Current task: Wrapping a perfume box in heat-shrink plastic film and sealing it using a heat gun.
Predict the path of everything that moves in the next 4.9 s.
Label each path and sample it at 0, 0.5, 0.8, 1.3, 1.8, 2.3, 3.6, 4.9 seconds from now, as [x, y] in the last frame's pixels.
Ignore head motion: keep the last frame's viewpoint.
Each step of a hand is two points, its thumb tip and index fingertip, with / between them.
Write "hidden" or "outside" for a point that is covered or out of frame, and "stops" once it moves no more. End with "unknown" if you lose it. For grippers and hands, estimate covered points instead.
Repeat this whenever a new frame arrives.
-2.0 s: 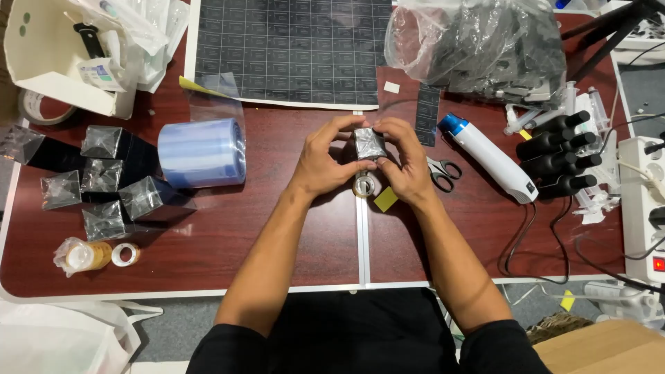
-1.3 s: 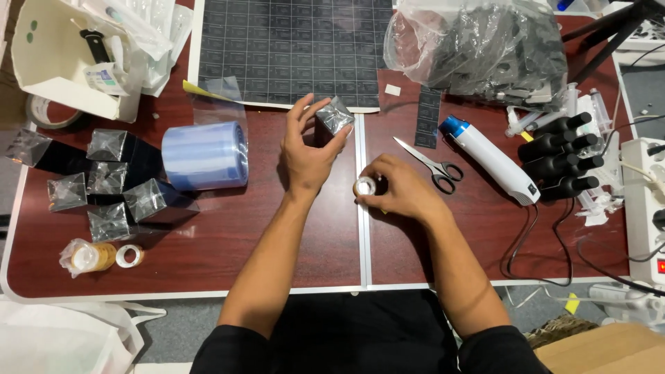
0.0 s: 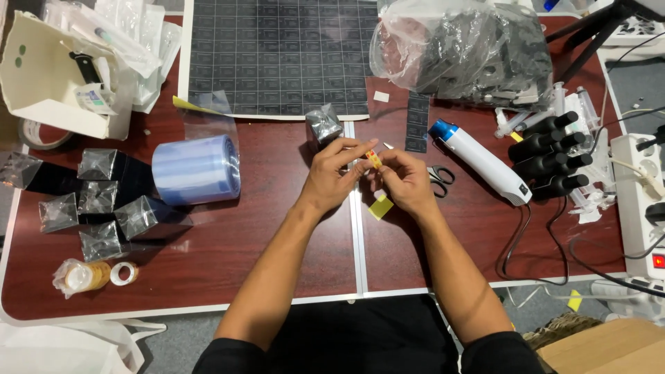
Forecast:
left hand: [372, 161]/[374, 143] [375, 167]/[374, 152] [370, 155]/[374, 149] [373, 157]/[377, 150] [372, 153]/[376, 150] [365, 149]/[372, 151] [358, 149]/[372, 154] [364, 148]/[374, 153]

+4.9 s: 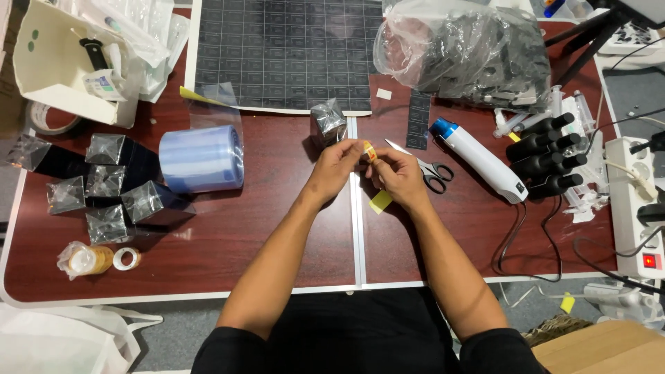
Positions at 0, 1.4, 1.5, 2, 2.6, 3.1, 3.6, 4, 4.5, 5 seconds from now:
left hand: [368, 140]/[376, 146] [366, 149]/[375, 143] [379, 169]/[372, 133] [372, 159]/[378, 138] [369, 148]/[375, 139] [366, 143]/[376, 140] [359, 145]/[376, 143] [371, 147]/[380, 145] [363, 140]/[374, 140] [366, 145]/[371, 143]

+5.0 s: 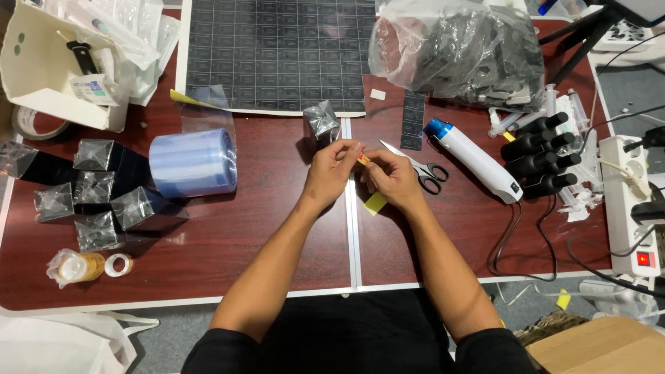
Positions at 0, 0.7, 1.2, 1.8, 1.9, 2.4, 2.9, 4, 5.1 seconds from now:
left hand: [360, 147]/[365, 146] [360, 146]/[371, 146] [355, 142]/[367, 140] [355, 144]/[369, 148] [367, 151]/[366, 139] [350, 143]/[361, 143] [360, 148]/[366, 144] [372, 162]/[372, 145] [353, 149]/[355, 154]

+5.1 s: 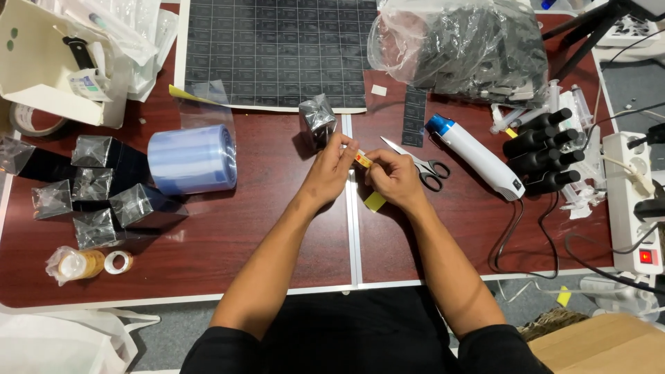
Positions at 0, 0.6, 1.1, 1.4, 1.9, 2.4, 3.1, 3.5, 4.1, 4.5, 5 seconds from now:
left hand: [354, 146]/[355, 151] [358, 149]/[360, 151] [366, 148]/[370, 147] [358, 146]/[368, 153] [369, 152]/[368, 139] [364, 149]/[359, 146] stops

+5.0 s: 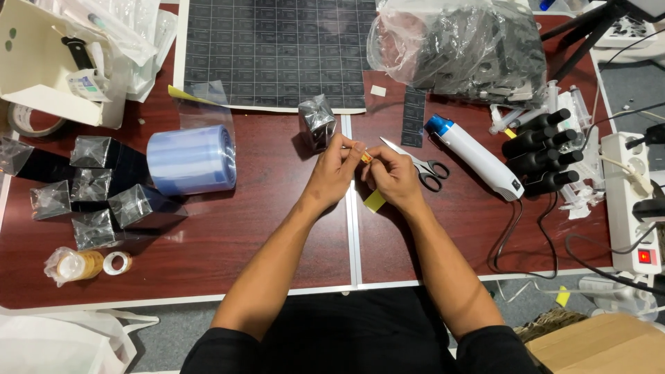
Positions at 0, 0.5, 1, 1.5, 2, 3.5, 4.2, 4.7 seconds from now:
small roll of clear tape with yellow core: [365, 157] [357, 146] [355, 150] [354, 149] [355, 152] [361, 154] [327, 163] [309, 159]
left hand: [364, 145]/[360, 151] [366, 142]/[353, 141] [375, 151]/[351, 147] [360, 145]/[355, 145] [369, 151]/[357, 148] [364, 154]/[356, 156] [332, 177]/[322, 172] [320, 174]/[305, 167]
right hand: [374, 161]/[359, 160] [369, 151]/[370, 149] [367, 151]/[370, 152] [371, 158]/[368, 147] [369, 153]/[370, 150] [375, 156]/[372, 149] [347, 145]/[347, 146] [343, 136]/[343, 139]

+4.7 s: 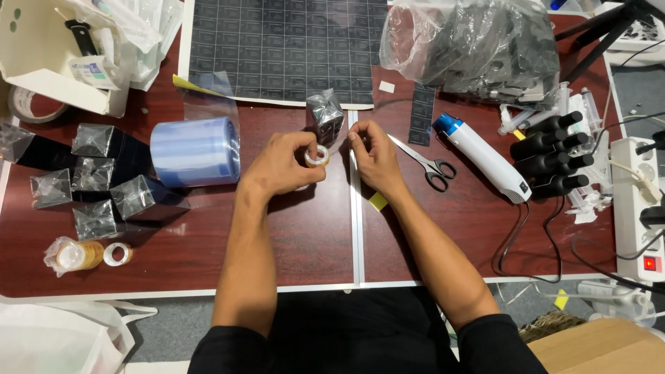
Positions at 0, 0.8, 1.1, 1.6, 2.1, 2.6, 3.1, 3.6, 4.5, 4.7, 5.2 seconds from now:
small roll of clear tape with yellow core: [316, 156] [335, 175] [362, 189] [365, 190] [360, 164] [358, 160] [359, 161] [363, 172] [360, 175] [374, 181] [381, 182]
black-handled scissors: [427, 165] [427, 165] [429, 164] [430, 163] [434, 159] [433, 162] [431, 177] [410, 174] [431, 169] [428, 166] [435, 180]
left hand: [327, 171]/[312, 163] [339, 184]/[329, 183] [369, 204]/[387, 173] [375, 196]/[382, 153] [375, 171]/[381, 149] [367, 164]/[381, 141] [366, 167]/[381, 140] [371, 180]/[385, 146] [372, 185]/[381, 142] [380, 183]/[386, 146] [380, 180]/[387, 152]
right hand: [351, 133]/[351, 136] [367, 152]/[372, 153] [386, 170]/[384, 169] [431, 163]/[438, 158] [443, 174]/[446, 170] [439, 181]/[443, 167] [444, 197]/[445, 172] [434, 191]/[431, 169] [445, 186]/[452, 178] [443, 182]/[444, 177] [387, 150]/[377, 140]

